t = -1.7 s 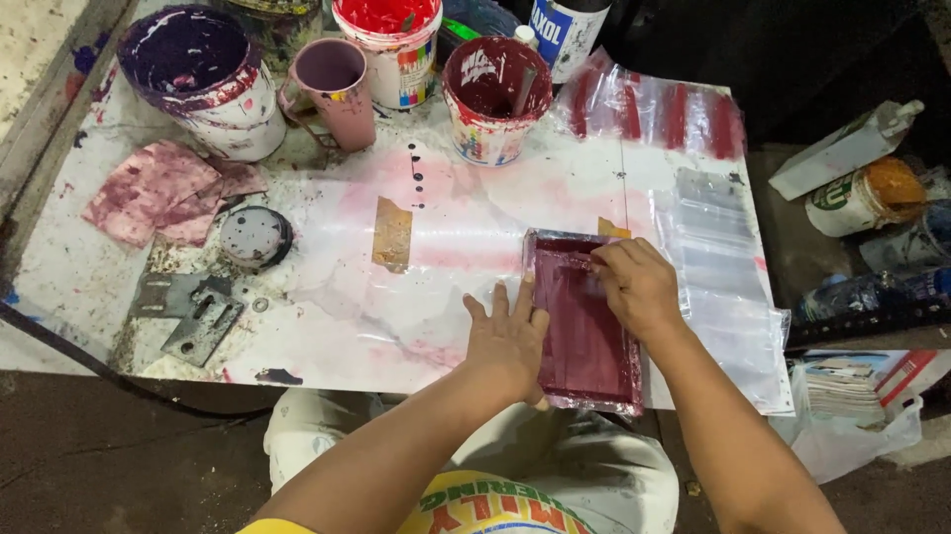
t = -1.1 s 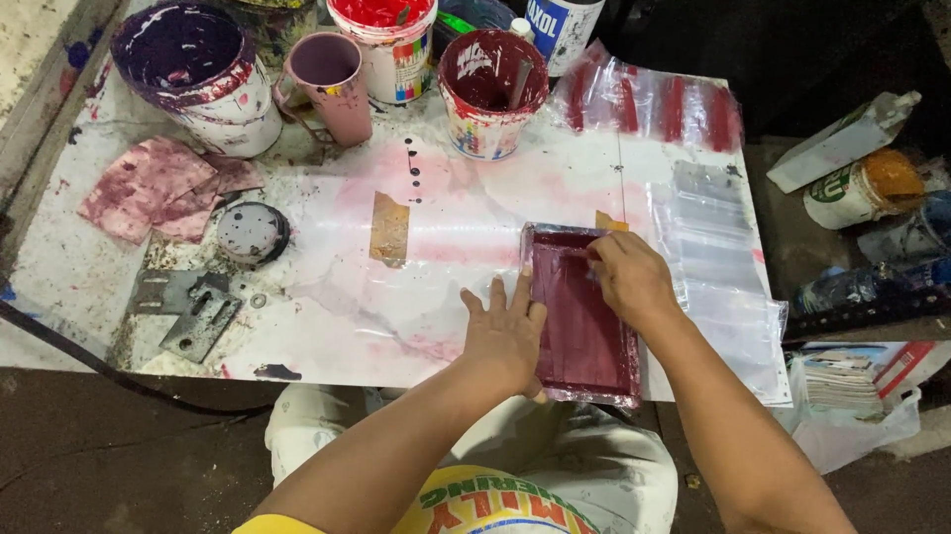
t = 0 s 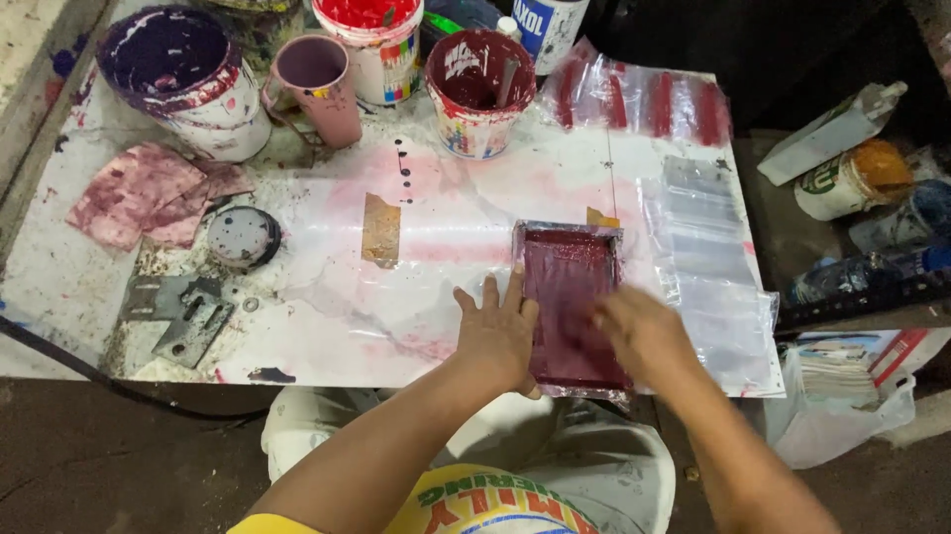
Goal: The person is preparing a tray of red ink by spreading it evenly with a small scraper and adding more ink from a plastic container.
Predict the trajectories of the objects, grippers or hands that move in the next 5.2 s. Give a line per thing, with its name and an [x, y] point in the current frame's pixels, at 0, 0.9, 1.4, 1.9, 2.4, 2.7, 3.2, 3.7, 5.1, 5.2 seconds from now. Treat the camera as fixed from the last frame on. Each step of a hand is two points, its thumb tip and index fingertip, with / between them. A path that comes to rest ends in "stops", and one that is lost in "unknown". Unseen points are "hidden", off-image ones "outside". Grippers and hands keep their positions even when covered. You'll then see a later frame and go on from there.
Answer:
small orange scraper: [590, 317] [553, 340] [596, 283] [578, 252] [586, 243] [574, 257] [591, 244] [590, 260] hidden hidden
right hand: [597, 320]/[596, 311] [559, 338]/[562, 346] [603, 287]/[605, 275] [586, 250]/[585, 246] [599, 245]/[592, 234] [588, 251]/[582, 247] [594, 244]/[599, 240] [590, 267]/[593, 261] [580, 387]/[575, 377] [581, 388]/[576, 380]

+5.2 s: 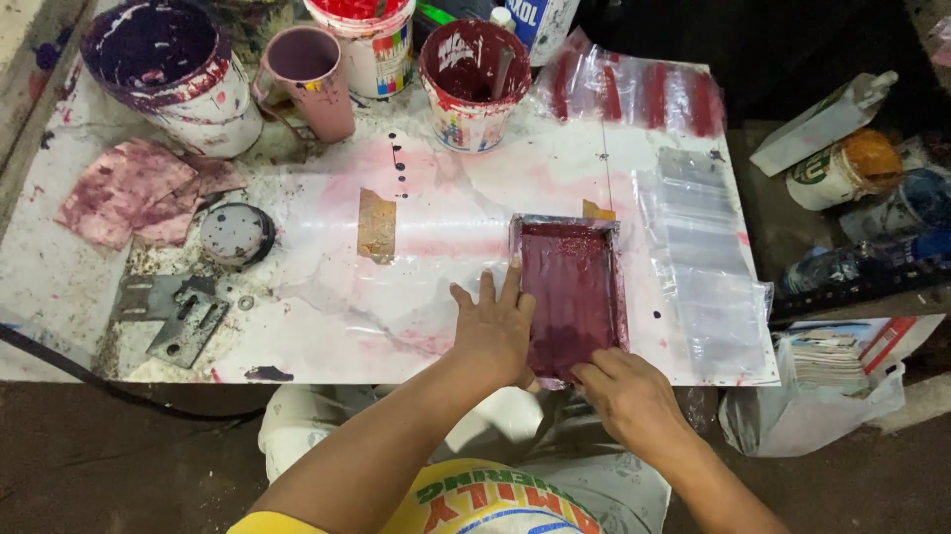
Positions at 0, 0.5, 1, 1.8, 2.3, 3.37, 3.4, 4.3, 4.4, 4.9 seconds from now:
left hand: [535, 391]/[523, 307] [534, 389]/[522, 313] [536, 391]/[523, 303] [523, 335]/[523, 287] [529, 316]/[519, 294] [466, 294]/[461, 276] [462, 295]/[457, 274] [438, 319]/[446, 284] stops
right hand: [580, 379]/[576, 371] [578, 376]/[570, 362] [584, 384]/[571, 371] [570, 395]/[575, 364] [610, 397]/[620, 366] [625, 321]/[630, 324] [626, 321]/[631, 324] [617, 329]/[627, 346] stops

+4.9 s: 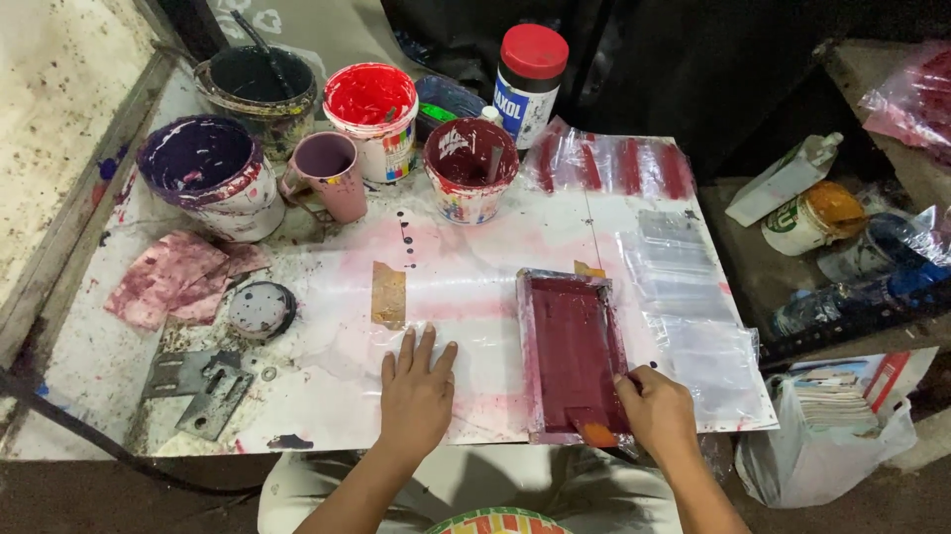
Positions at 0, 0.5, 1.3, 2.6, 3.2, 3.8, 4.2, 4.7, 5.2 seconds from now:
ink-covered screen printing frame: [574, 356] [591, 346] [514, 363] stops
left hand: [443, 377]/[451, 345] [445, 377]/[451, 345] [468, 384]/[454, 388] [454, 376]/[444, 371] [458, 379]/[450, 381] stops
right hand: [620, 379]/[627, 391] [641, 376]/[650, 393] [565, 392]/[587, 414] [577, 434]/[571, 421] stops

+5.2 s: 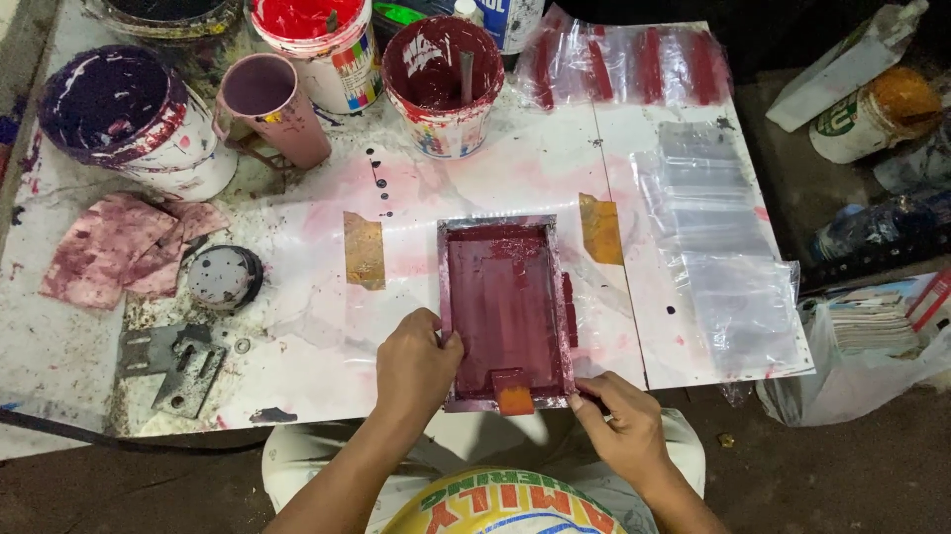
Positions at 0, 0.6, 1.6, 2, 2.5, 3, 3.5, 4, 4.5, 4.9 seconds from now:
left hand: [447, 338]/[437, 337] [448, 338]/[438, 336] [450, 338]/[440, 337] [447, 338]/[439, 341] [448, 339]/[440, 342] [450, 339]/[440, 341] [451, 339]/[442, 339] [453, 340]/[442, 340] [458, 334]/[438, 309] [457, 323]/[450, 307]
right hand: [576, 397]/[574, 384] [577, 397]/[572, 384] [574, 397]/[573, 384] [575, 396]/[572, 385] [575, 395]/[572, 386] [576, 395]/[572, 388] [577, 394]/[572, 386] [578, 393]/[574, 388] [577, 392]/[581, 354] [574, 378]/[568, 355]

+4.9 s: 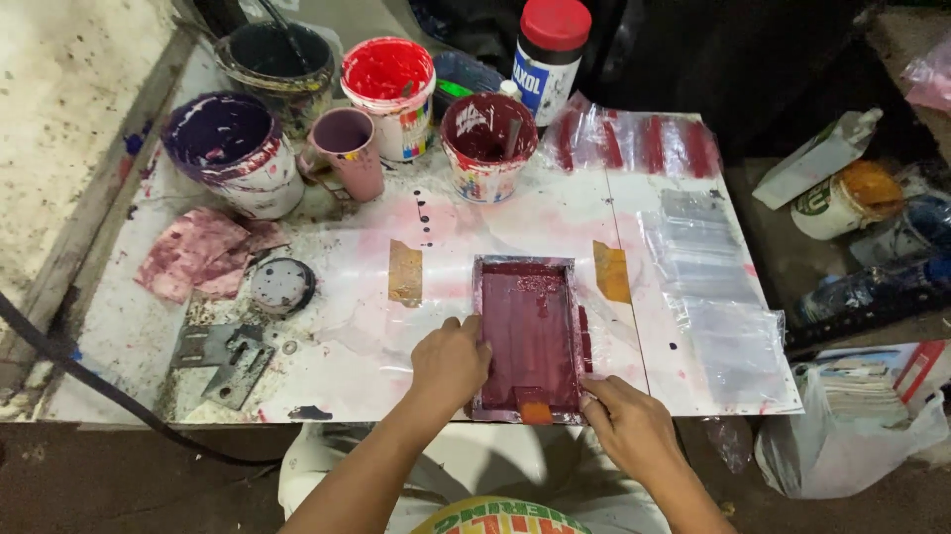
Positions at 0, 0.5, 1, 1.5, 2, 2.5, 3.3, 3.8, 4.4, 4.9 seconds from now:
ink-covered screen printing frame: [526, 338] [503, 383] stops
plastic tub of maroon ink: [487, 147] [487, 147] [487, 147] [491, 137] [499, 168] [511, 270] [505, 376] [523, 297] [527, 282] [522, 286]
ink-coated stirring stick: [513, 138] [513, 138] [513, 138] [513, 138] [513, 138] [513, 138] [513, 138] [541, 352] [545, 336] [566, 308]
left hand: [482, 344]/[475, 331] [473, 339]/[482, 321] [460, 252]/[448, 229] [455, 181]/[449, 153] [440, 176]/[450, 176] [433, 249]/[468, 239] [425, 328]/[495, 311] [439, 259]/[503, 249] [445, 242]/[507, 248] [437, 248]/[495, 250]
right hand: [587, 401]/[580, 381] [584, 387]/[580, 380] [596, 322]/[607, 334] [537, 176]/[535, 154] [536, 218]/[537, 192] [542, 308]/[535, 277] [554, 406]/[542, 366] [538, 432]/[549, 396] [570, 384]/[562, 352] [578, 349]/[574, 325]

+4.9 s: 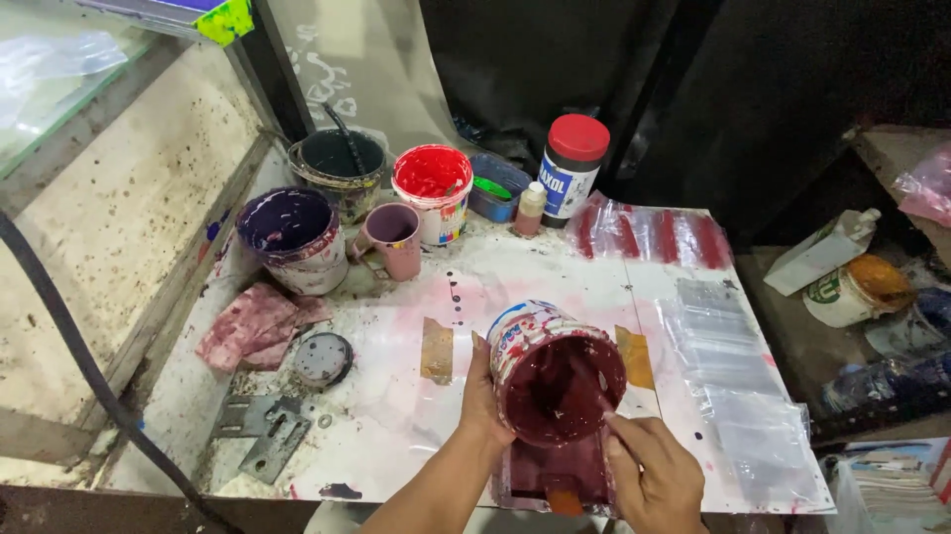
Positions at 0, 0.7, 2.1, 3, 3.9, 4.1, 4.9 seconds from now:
plastic tub of maroon ink: [556, 374] [556, 385] [556, 389] [557, 389] [556, 389] stops
ink-coated stirring stick: [596, 396] [583, 444] [608, 413] [604, 413] [601, 413] [575, 437] [560, 426]
right hand: [612, 441]/[608, 416] [604, 476]/[588, 463] [630, 462]/[628, 435] [636, 463]/[631, 437] [632, 459]/[628, 431] [622, 475]/[602, 450] [594, 467]/[580, 435]

